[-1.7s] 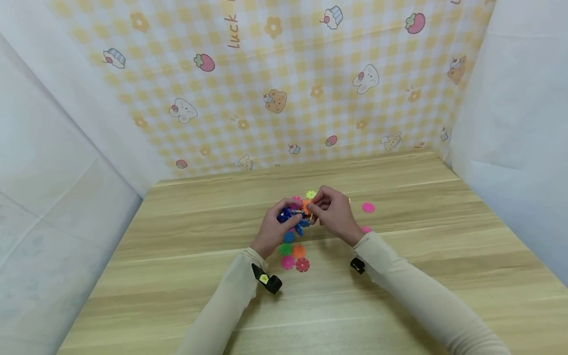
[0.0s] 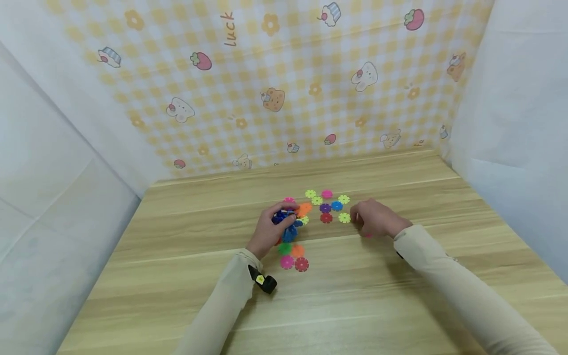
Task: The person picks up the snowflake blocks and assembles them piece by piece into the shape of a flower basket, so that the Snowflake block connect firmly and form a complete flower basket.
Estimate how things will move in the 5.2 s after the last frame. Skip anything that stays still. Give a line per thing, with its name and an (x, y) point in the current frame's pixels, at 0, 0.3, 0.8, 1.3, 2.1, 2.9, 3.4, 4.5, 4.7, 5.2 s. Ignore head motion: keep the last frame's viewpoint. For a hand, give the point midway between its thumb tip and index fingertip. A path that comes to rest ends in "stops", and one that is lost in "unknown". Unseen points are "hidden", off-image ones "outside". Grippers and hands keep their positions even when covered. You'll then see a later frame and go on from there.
pink snowflake block: (367, 231) (367, 231) (366, 230) (335, 226) (310, 217) (309, 219) (313, 218) (305, 213) stops
pink snowflake block: (367, 207) (367, 207) (367, 207) (367, 207) (367, 207) (367, 207) (367, 207) (366, 206) (363, 209) (343, 212)
right hand: (357, 229) (359, 228) (365, 232) (335, 228) (308, 214) (305, 207) (304, 207) (363, 204) (360, 211) (342, 213)

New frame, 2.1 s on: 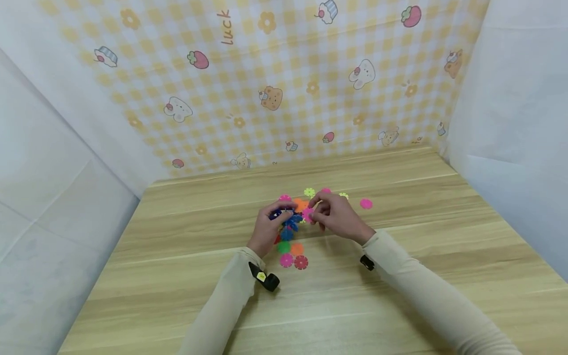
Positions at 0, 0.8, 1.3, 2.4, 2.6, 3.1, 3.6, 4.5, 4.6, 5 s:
pink snowflake block: (309, 215) (307, 217) (311, 216) (304, 211) (303, 209) (303, 207) (304, 205) (304, 201) (303, 201) (295, 204)
pink snowflake block: (367, 204) (367, 204) (367, 204) (364, 203) (361, 206) (342, 210) (317, 210) (311, 208) (310, 207) (303, 211)
left hand: (292, 208) (297, 209) (297, 216) (297, 218) (296, 216) (298, 214) (299, 212) (299, 208) (299, 208) (289, 208)
right hand: (307, 213) (303, 205) (303, 205) (361, 202) (359, 209) (341, 211) (316, 208) (312, 209) (311, 209) (308, 218)

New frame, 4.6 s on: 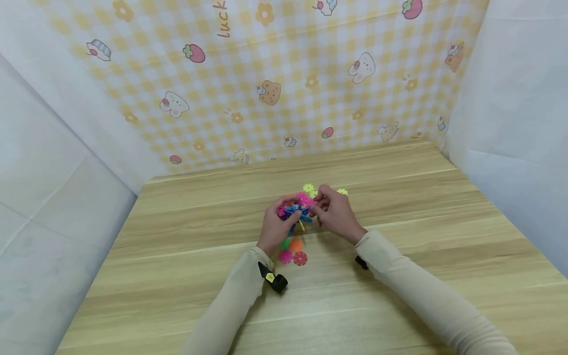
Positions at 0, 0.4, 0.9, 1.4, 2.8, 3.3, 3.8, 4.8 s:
snowflake block assembly: (296, 211) (287, 211) (280, 208) (282, 208) (286, 206) (288, 206) (292, 207) (299, 221)
pink snowflake block: (302, 198) (294, 200) (283, 193) (285, 194) (287, 193) (290, 193) (293, 194) hidden
pink snowflake block: (309, 204) (302, 207) (293, 199) (295, 200) (297, 198) (300, 197) (304, 198) (304, 203)
red snowflake block: (300, 258) (300, 258) (300, 258) (302, 257) (305, 210) (306, 208) (308, 209) (314, 209)
left hand: (298, 205) (288, 205) (280, 199) (282, 201) (285, 199) (288, 199) (292, 201) (304, 214)
right hand: (310, 206) (307, 215) (298, 257) (300, 259) (306, 211) (305, 205) stops

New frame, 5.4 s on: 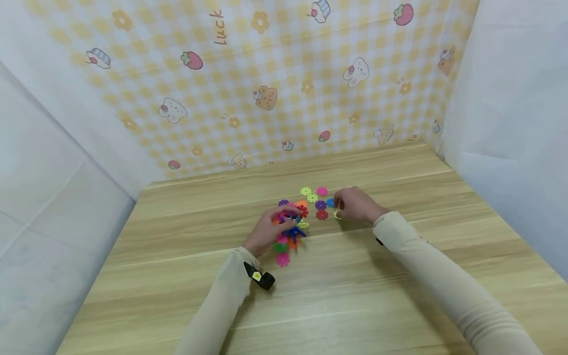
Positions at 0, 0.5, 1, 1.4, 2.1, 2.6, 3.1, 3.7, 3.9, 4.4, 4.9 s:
snowflake block assembly: (291, 225) (290, 223) (291, 218) (291, 217) (294, 214) (286, 215) (290, 215) (288, 210) stops
red snowflake block: (302, 211) (301, 208) (299, 204) (299, 203) (300, 201) (289, 201) (294, 201) (289, 196) stops
yellow snowflake block: (338, 214) (335, 214) (321, 211) (311, 207) (306, 208) (298, 207) (303, 207) (298, 200) stops
yellow snowflake block: (340, 194) (340, 194) (340, 194) (340, 194) (340, 194) (339, 194) (338, 194) (332, 202) (320, 208) (308, 210) (306, 208)
left hand: (297, 219) (296, 218) (295, 212) (294, 210) (296, 209) (286, 208) (290, 209) (286, 204) stops
right hand: (335, 213) (331, 219) (318, 212) (309, 206) (306, 209) (325, 209) (337, 197) (329, 199) (318, 205) (305, 207) (305, 206)

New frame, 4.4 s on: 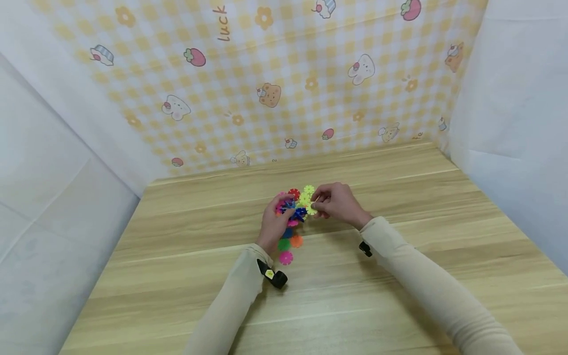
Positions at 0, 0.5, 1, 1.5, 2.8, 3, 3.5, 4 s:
red snowflake block: (294, 194) (294, 194) (293, 193) (286, 193) (282, 191) (281, 190) (286, 190) (288, 193)
yellow snowflake block: (304, 199) (303, 198) (304, 198) (297, 196) (293, 192) (293, 191) (298, 191) (300, 194)
yellow snowflake block: (311, 209) (310, 207) (308, 210) (302, 202) (299, 198) (299, 197) (304, 197) (306, 200)
red snowflake block: (325, 214) (325, 214) (325, 214) (325, 214) (312, 212) (307, 210) stops
left hand: (291, 202) (292, 202) (293, 202) (284, 198) (281, 197) (280, 196) (289, 200) (294, 205)

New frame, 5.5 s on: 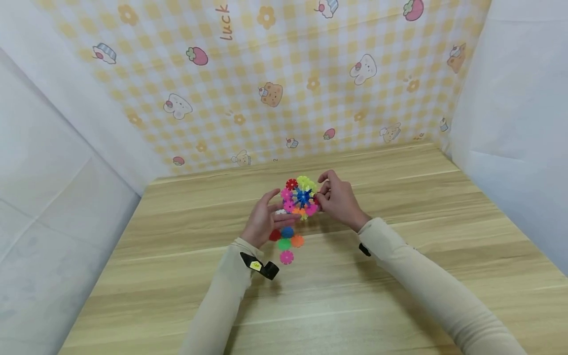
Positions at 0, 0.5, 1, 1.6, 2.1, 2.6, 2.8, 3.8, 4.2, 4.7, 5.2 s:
snowflake block assembly: (300, 198) (292, 208) (290, 211) (294, 215) (293, 213) (293, 213) (294, 214) (289, 212) (289, 209) stops
blue snowflake block: hidden hidden hidden (334, 200) (320, 199) (311, 199) (310, 203) (303, 199) (302, 195) (298, 194) (302, 193)
purple snowflake block: hidden hidden (322, 206) (322, 206) (322, 206) (322, 206) (322, 206) (322, 206) (321, 202) (313, 199) (305, 202)
left hand: (274, 190) (275, 187) (281, 197) (286, 202) (284, 201) (287, 202) (289, 203) (283, 201) (281, 198) stops
right hand: (313, 190) (301, 212) (321, 203) (334, 202) (317, 197) (310, 199) (308, 202) (319, 206) (317, 208) (311, 200) (304, 202)

